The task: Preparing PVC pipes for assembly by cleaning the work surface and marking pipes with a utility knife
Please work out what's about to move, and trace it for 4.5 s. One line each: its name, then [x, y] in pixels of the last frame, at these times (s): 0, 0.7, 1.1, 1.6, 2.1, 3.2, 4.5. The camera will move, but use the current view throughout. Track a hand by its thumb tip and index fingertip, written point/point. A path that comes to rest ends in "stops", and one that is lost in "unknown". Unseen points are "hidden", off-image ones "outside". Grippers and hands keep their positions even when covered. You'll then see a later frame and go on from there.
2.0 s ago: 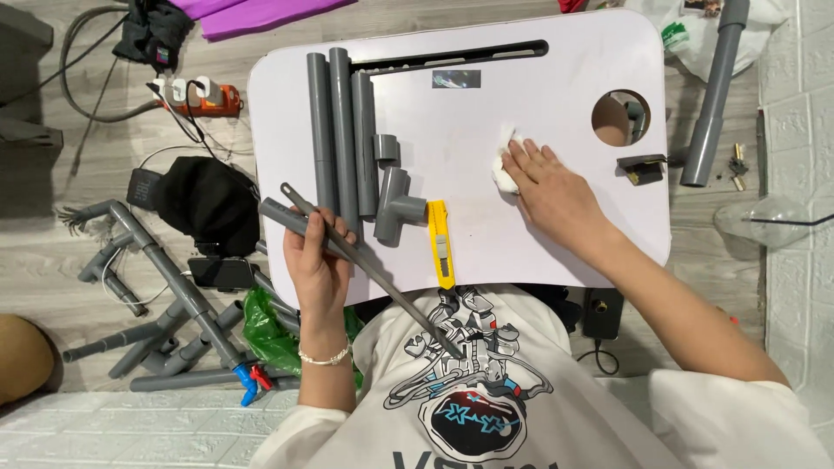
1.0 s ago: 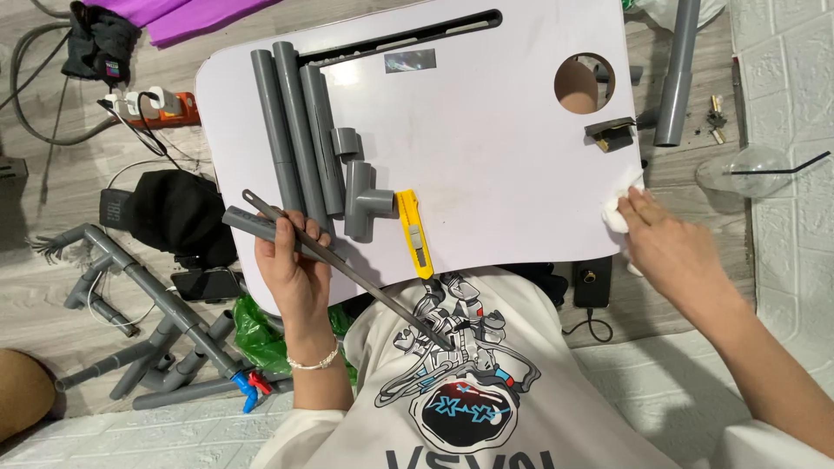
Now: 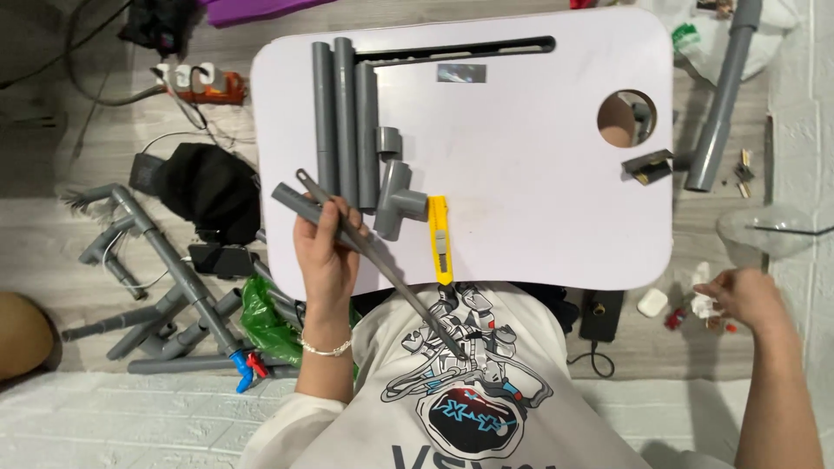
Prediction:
crumpled white tissue: [704, 294] [684, 288] [670, 283] stops
short gray PVC pipe: [313, 212] [344, 168] [389, 188] [400, 212] [410, 207] [390, 171] [398, 169]
long flat metal file: [383, 264] [411, 221] [426, 194] [448, 231] [478, 229] [461, 223] [452, 209]
left hand: [332, 205]/[332, 207] [373, 161]/[372, 165] [417, 179]/[409, 165] [366, 183]/[416, 173] [393, 193]/[422, 158] [382, 181]/[386, 131] [389, 184]/[360, 135]
right hand: [696, 286]/[713, 298] [582, 259]/[579, 253] [453, 234]/[444, 180] [462, 255]/[451, 214] [490, 250]/[477, 212] [476, 243]/[471, 208] [467, 237]/[457, 203]

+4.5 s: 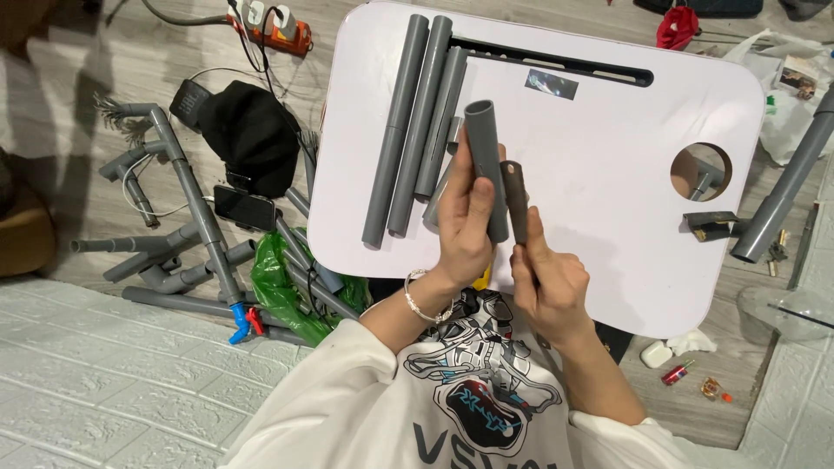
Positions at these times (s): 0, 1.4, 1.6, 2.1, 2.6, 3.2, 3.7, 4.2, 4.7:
short gray PVC pipe: [487, 169] [488, 166] [488, 165] [483, 165] [479, 163] [476, 165] [480, 168] [462, 168] [456, 161]
long flat metal file: [520, 221] [536, 240] [530, 239] [524, 236] [520, 234] [518, 235] [516, 227] [501, 225] [501, 229]
left hand: [474, 182]/[459, 126] [474, 178]/[495, 134] [476, 179]/[487, 133] [472, 185]/[475, 132] [473, 185]/[462, 131] [471, 187]/[460, 135] [472, 188]/[463, 138] [459, 187]/[457, 141] [454, 177]/[455, 134]
right hand: [526, 253]/[530, 217] [530, 263]/[533, 223] [533, 259]/[538, 211] [529, 259]/[535, 215] [527, 253]/[532, 212] [526, 254]/[531, 214] [521, 249]/[527, 206] [513, 253]/[513, 212] [513, 255]/[511, 216]

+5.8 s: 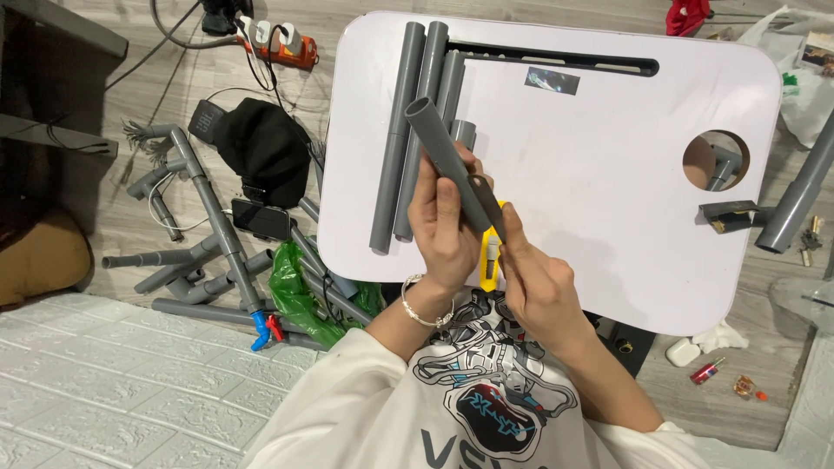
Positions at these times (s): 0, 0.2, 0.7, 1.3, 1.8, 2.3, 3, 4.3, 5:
short gray PVC pipe: [450, 163] [460, 167] [475, 170] [485, 167] [475, 162] [478, 163] [472, 167] [451, 157] [469, 168]
long flat metal file: [498, 225] [500, 220] [510, 221] [522, 230] [517, 225] [516, 222] [511, 221] [498, 221] [505, 216]
left hand: [448, 183]/[444, 135] [457, 187]/[448, 135] [472, 187]/[464, 136] [479, 186]/[468, 139] [472, 183]/[461, 136] [471, 180]/[465, 138] [467, 183]/[462, 139] [451, 175]/[449, 130] [459, 184]/[451, 139]
right hand: [511, 253]/[507, 213] [513, 249]/[511, 208] [523, 252]/[523, 213] [528, 259]/[534, 218] [525, 249]/[529, 208] [525, 250]/[528, 208] [522, 247]/[522, 206] [511, 250]/[507, 208] [515, 246]/[514, 204]

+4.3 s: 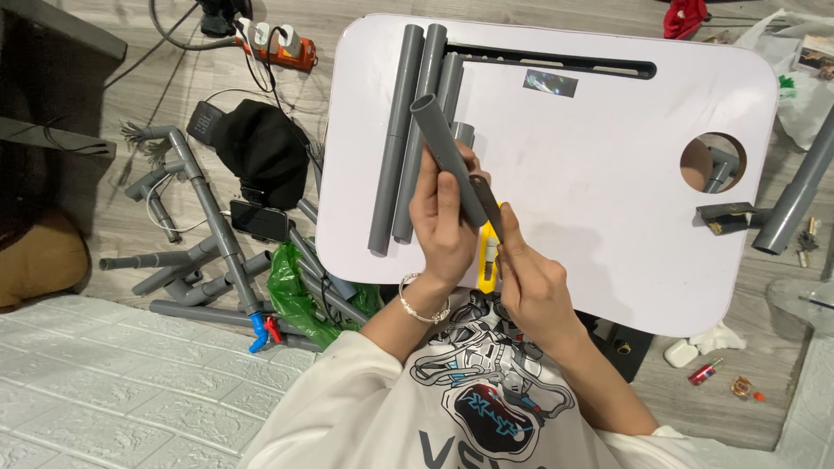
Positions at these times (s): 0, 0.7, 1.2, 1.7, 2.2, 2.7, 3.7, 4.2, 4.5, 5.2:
short gray PVC pipe: [450, 160] [467, 172] [458, 160] [452, 156] [460, 163] [469, 168] [478, 174] [471, 172] [465, 171] [469, 180]
long flat metal file: [496, 224] [503, 219] [501, 221] [500, 226] [506, 228] [517, 243] [515, 234] [510, 234] [506, 234] [504, 224]
left hand: [450, 178]/[448, 134] [458, 187]/[450, 143] [455, 179]/[445, 132] [452, 176]/[450, 133] [452, 180]/[457, 136] [460, 184]/[466, 138] [468, 193]/[467, 143] [467, 195]/[465, 147] [460, 191]/[463, 145] [458, 197]/[468, 160]
right hand: [510, 253]/[506, 211] [514, 249]/[512, 207] [514, 249]/[511, 208] [515, 253]/[513, 212] [518, 252]/[516, 210] [520, 257]/[523, 201] [518, 254]/[519, 206] [515, 258]/[516, 212] stops

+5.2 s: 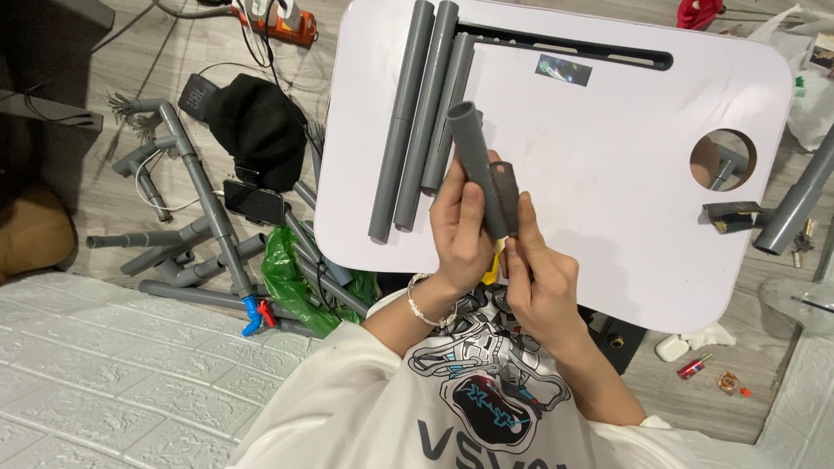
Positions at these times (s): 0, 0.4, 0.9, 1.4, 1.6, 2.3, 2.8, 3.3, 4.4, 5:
short gray PVC pipe: [478, 169] [491, 183] stops
long flat metal file: [511, 216] [523, 232] stops
left hand: [466, 187]/[479, 148] [478, 192]/[479, 150] [489, 195]/[490, 155] [484, 194]/[484, 152] stops
right hand: [517, 246]/[520, 202] [532, 259]/[532, 216] [538, 261]/[537, 217] [534, 257]/[532, 213] stops

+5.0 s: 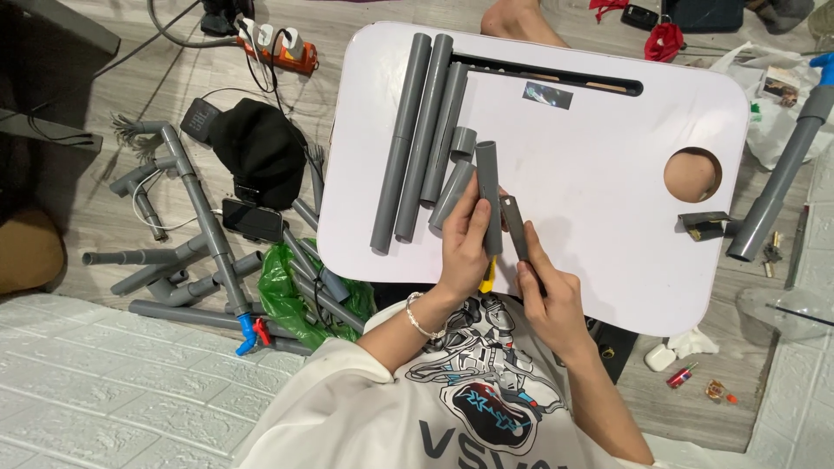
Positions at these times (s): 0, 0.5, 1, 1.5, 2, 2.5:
short gray PVC pipe: [490, 197] [488, 197] [488, 195] [487, 194] [483, 191] [390, 169]
long flat metal file: [520, 246] [520, 247] [524, 248] [539, 251] [549, 252] [652, 216]
left hand: [482, 203]/[479, 167] [480, 205]/[478, 170] [481, 207]/[478, 170] [480, 205]/[476, 167] [477, 201]/[472, 163] [393, 181]/[380, 149]
right hand: [528, 268]/[525, 227] [528, 270]/[525, 229] [530, 269]/[531, 228] [540, 265]/[545, 224] [549, 262]/[560, 220] [634, 231]/[660, 198]

